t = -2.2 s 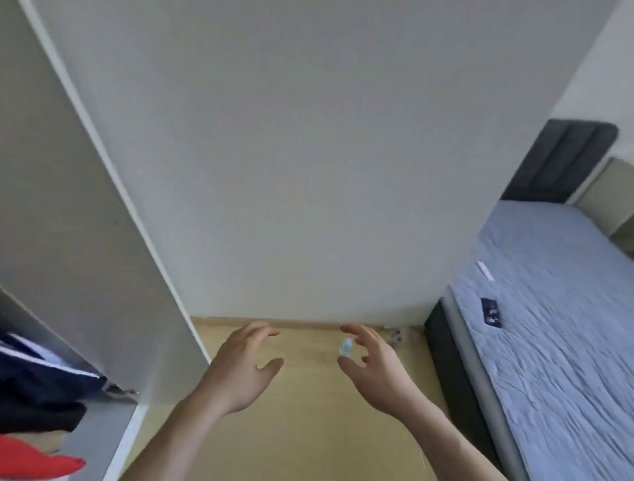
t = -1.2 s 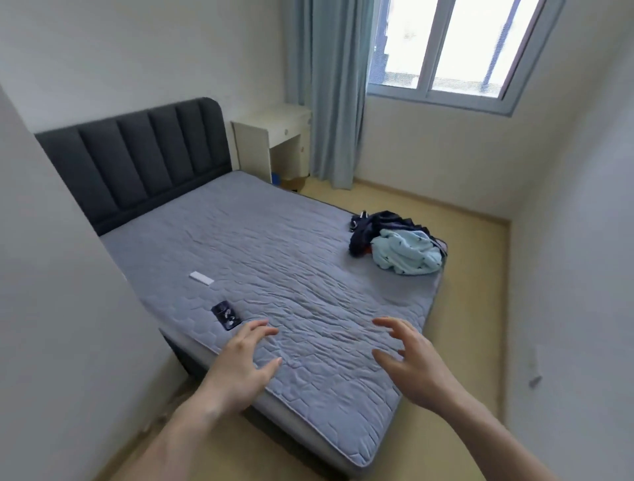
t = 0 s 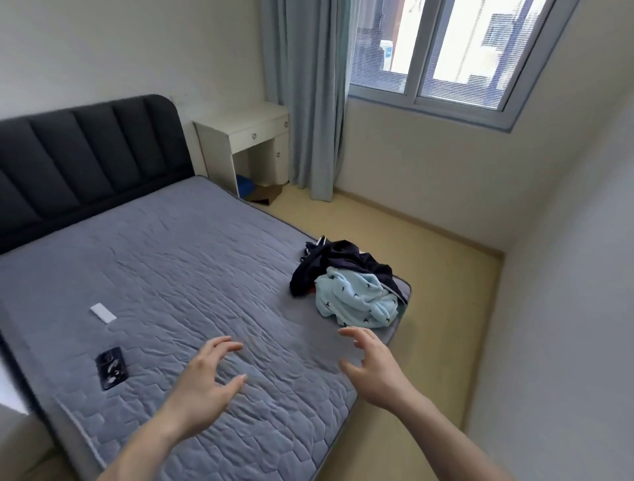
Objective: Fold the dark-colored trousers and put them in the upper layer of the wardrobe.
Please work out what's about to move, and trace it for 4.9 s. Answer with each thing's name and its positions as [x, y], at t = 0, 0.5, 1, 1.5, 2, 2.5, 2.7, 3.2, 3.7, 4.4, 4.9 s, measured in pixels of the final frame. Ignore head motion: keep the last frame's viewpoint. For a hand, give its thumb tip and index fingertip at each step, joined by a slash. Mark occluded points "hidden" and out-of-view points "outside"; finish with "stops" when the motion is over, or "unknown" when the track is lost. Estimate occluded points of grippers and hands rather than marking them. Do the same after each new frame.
navy trousers with white side stripes: [340, 259] [340, 259] [340, 259] [340, 259] [337, 242] [322, 213] [299, 235] [240, 281] [248, 329] [274, 324] [253, 334]
left hand: [245, 377]/[244, 350] [297, 281]/[293, 264] [301, 257]/[297, 244] [308, 264]/[304, 257] [308, 255]/[306, 247] [307, 253]/[292, 238] [308, 275]/[291, 264] [208, 269]/[218, 275] [218, 266]/[233, 263] [293, 324]/[269, 315] [205, 308]/[205, 305]
right hand: [341, 359]/[337, 331] [372, 283]/[366, 268] [366, 244]/[360, 238] [357, 268]/[350, 266] [357, 219]/[350, 217] [324, 130]/[319, 130] [305, 116]/[299, 113] [300, 218]/[295, 203] [270, 313]/[261, 311] [261, 277]/[248, 277] [289, 283]/[286, 287]

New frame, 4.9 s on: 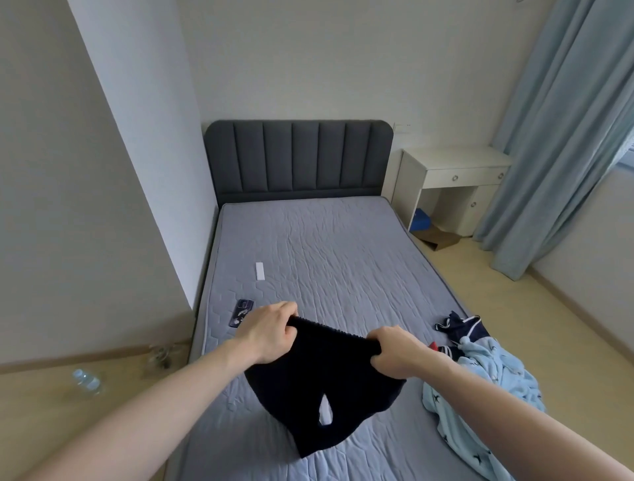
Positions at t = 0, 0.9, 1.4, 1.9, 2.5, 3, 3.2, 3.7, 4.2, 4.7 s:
navy trousers with white side stripes: [325, 375] [323, 249] [336, 118] [330, 288] [324, 388] [326, 397] [324, 398] [338, 390] [345, 380] [339, 375]
left hand: [288, 325]/[289, 322] [285, 146]/[274, 149] [292, 29]/[278, 24] [301, 294]/[295, 292] [310, 476]/[303, 472] [302, 480]/[286, 476] outside [335, 436]/[331, 413] [381, 440]/[373, 432] [309, 366]/[292, 358]
right hand: [379, 356]/[373, 358] [392, 166]/[380, 161] [425, 67]/[399, 64] [378, 300]/[366, 297] [373, 464]/[365, 453] [371, 464]/[365, 451] [373, 477]/[368, 462] [385, 443]/[378, 438] [400, 422]/[392, 419] [342, 364]/[344, 358]

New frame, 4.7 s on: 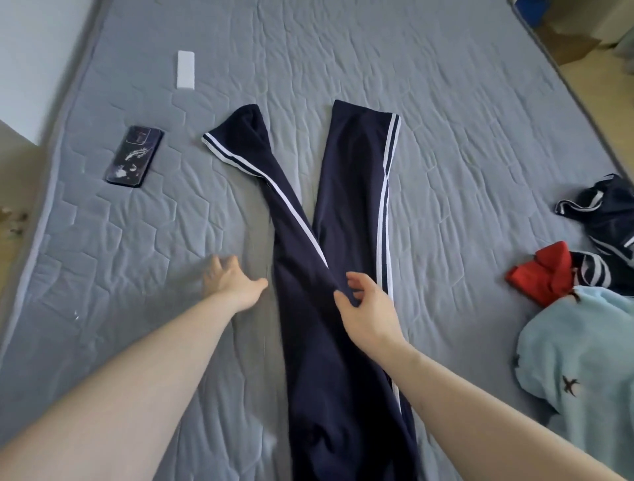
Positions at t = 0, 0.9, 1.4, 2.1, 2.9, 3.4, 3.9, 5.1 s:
navy trousers with white side stripes: [327, 312] [332, 261] [331, 240] [341, 243] [343, 310] [343, 329] [340, 343] [359, 317]
left hand: [265, 278]/[232, 256] [290, 263]/[234, 233] [288, 261]/[228, 235] unknown
right hand: [338, 291]/[346, 273] [371, 236]/[380, 208] [306, 176]/[304, 176] [378, 170]/[386, 163] [392, 313]/[390, 325] [415, 399]/[425, 384] outside [442, 314]/[425, 338]

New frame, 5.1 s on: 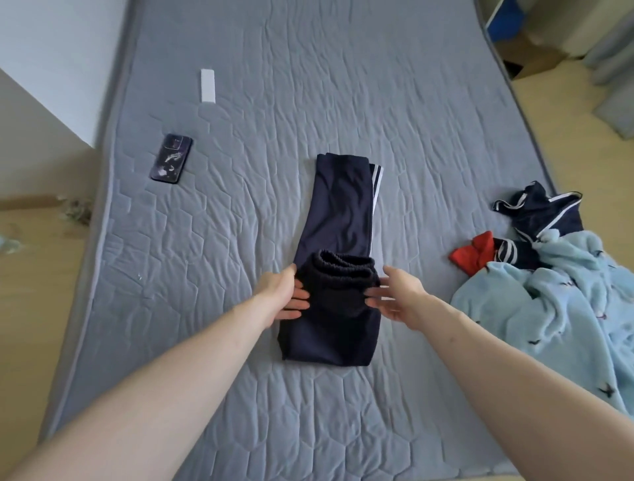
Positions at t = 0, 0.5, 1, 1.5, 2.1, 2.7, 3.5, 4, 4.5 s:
navy trousers with white side stripes: [335, 273] [331, 275] [332, 271] [331, 297] [329, 427] [337, 338] [330, 335] [340, 361] [306, 425]
left hand: [295, 268]/[304, 289] [305, 337]/[281, 330] [306, 309]/[295, 297] [299, 358]/[290, 355] outside [306, 286]/[294, 289] [340, 305]/[331, 282] [318, 343]/[311, 343] [229, 421]/[231, 385]
right hand: [384, 271]/[373, 285] [350, 332]/[369, 325] [356, 315]/[360, 311] [347, 358]/[355, 359] outside [387, 298]/[389, 310] [358, 378]/[360, 380] [361, 374]/[380, 364] [376, 382]/[390, 363]

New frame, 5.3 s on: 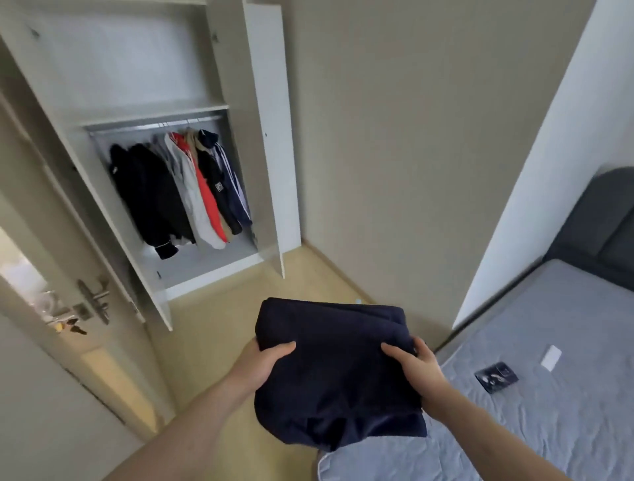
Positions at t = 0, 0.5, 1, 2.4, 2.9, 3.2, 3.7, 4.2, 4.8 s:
navy trousers with white side stripes: [339, 369] [198, 255] [198, 173] [175, 98] [158, 90] [145, 91] [127, 97] [119, 94] [110, 93]
left hand: [297, 344]/[293, 332] [180, 248]/[179, 244] [176, 174]/[172, 171] [154, 99]/[150, 95] [134, 90]/[131, 84] [123, 88]/[122, 89] [111, 96]/[95, 94] [125, 110]/[119, 107] [114, 107]/[110, 105]
right hand: [382, 344]/[392, 338] [256, 240]/[271, 238] [234, 170]/[244, 171] [194, 93]/[200, 94] [172, 85]/[178, 87] [159, 86]/[166, 90] [144, 93]/[147, 86] [132, 106]/[131, 100] [122, 103]/[123, 97]

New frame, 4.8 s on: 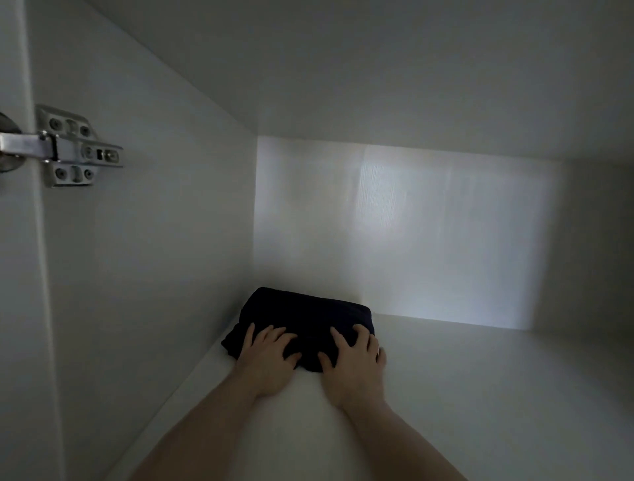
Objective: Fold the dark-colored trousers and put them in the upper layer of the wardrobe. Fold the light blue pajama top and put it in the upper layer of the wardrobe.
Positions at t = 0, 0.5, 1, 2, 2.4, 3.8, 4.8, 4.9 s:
navy trousers with white side stripes: [302, 325] [299, 314] [296, 318] [333, 413] hidden hidden hidden hidden
left hand: [298, 348]/[294, 330] [295, 332]/[291, 310] [289, 340]/[275, 310] outside unknown
right hand: [323, 349]/[333, 326] [330, 345]/[339, 319] [332, 359]/[339, 333] unknown

